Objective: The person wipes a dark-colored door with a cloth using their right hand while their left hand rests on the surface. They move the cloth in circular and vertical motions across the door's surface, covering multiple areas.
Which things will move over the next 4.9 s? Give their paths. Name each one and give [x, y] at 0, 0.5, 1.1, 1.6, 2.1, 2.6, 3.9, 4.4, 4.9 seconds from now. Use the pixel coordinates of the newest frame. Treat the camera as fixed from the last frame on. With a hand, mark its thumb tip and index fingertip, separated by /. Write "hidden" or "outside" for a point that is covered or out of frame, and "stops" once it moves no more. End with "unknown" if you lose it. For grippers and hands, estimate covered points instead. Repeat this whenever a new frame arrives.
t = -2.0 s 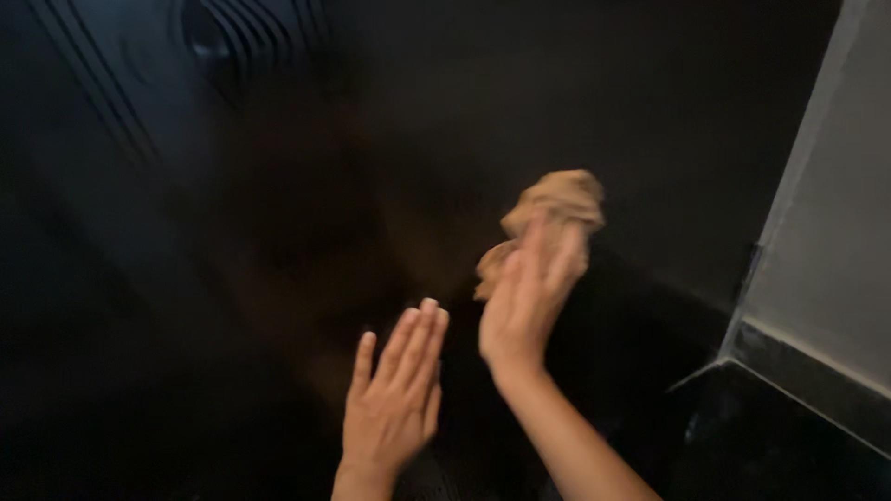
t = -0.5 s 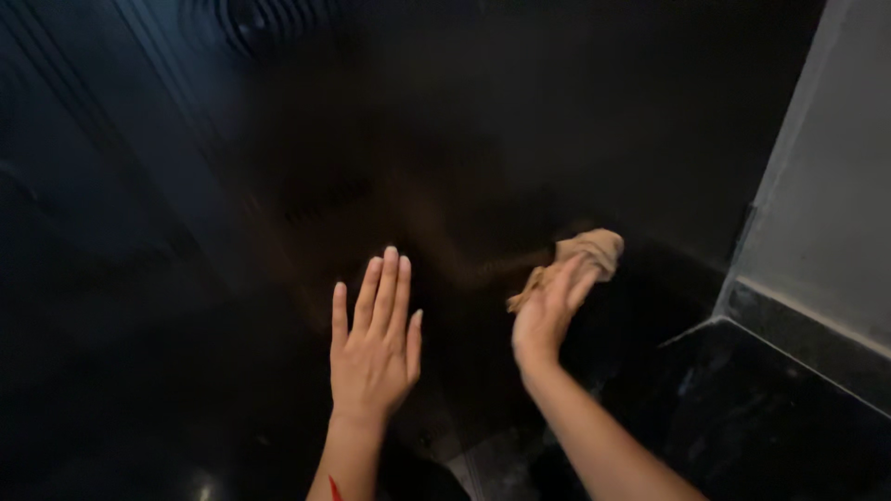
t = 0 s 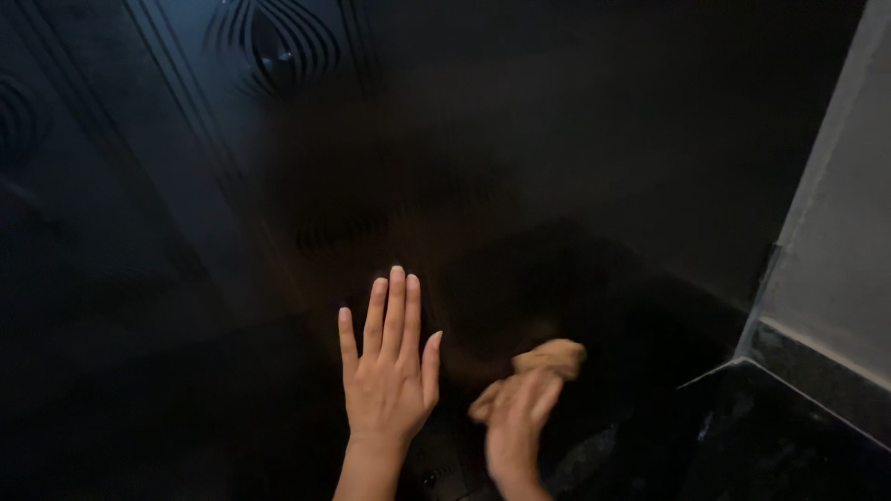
tan cloth: [536, 373] [574, 221] [640, 225] [597, 164] [597, 259] [708, 115] [629, 358] [694, 149] [448, 78]
left hand: [435, 334]/[407, 281] [413, 250]/[378, 196] [441, 237]/[409, 178] [482, 252]/[472, 192] [479, 251]/[468, 191] [480, 269]/[482, 213] [495, 292]/[513, 241] [492, 295]/[507, 232] [130, 93]/outside
right hand: [516, 374]/[540, 360] [537, 243]/[599, 212] [610, 228]/[649, 217] [574, 202]/[602, 159] [568, 282]/[604, 250] [675, 142]/[717, 108] [676, 296]/[696, 302] [670, 143]/[708, 142] [387, 160]/[428, 90]

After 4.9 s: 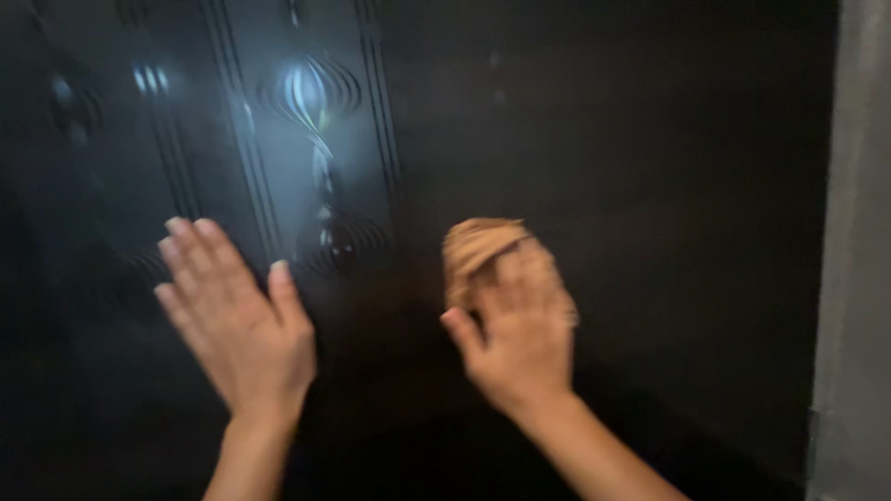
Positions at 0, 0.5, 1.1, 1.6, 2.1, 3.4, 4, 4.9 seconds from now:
tan cloth: [496, 262] [345, 260] [393, 195] [442, 201] [290, 266] [338, 320] [374, 159] [433, 167]
left hand: [283, 267]/[204, 222] [277, 280]/[216, 235] [269, 292]/[224, 250] [271, 297]/[231, 253] [256, 288]/[218, 244] [248, 298]/[204, 257] [174, 309]/[131, 271] [221, 308]/[151, 269]
right hand: [445, 318]/[480, 268] [358, 299]/[344, 275] [393, 267]/[391, 210] [467, 250]/[444, 197] [331, 301]/[314, 280] [377, 354]/[364, 331] [402, 203]/[399, 189] [449, 200]/[449, 195]

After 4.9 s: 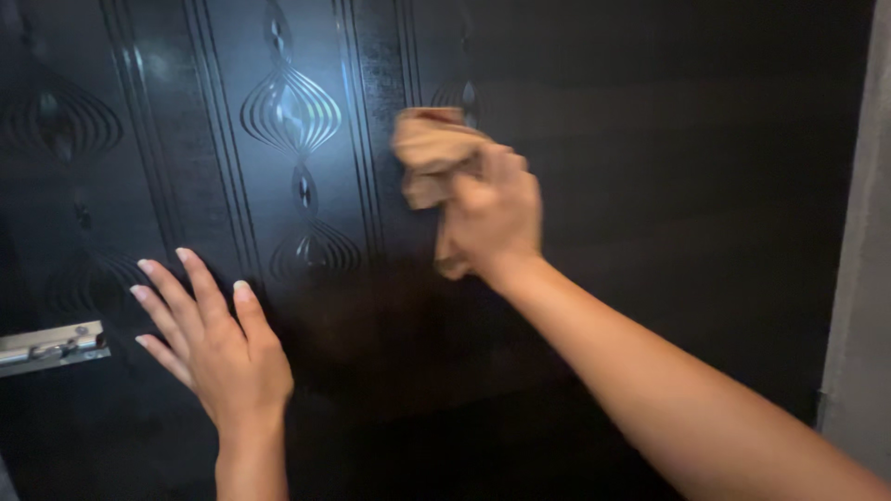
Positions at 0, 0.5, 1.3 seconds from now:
tan cloth: [439, 167] [358, 287] [505, 215]
right hand: [454, 197]/[454, 192] [388, 302]/[390, 296] [501, 249]/[510, 238]

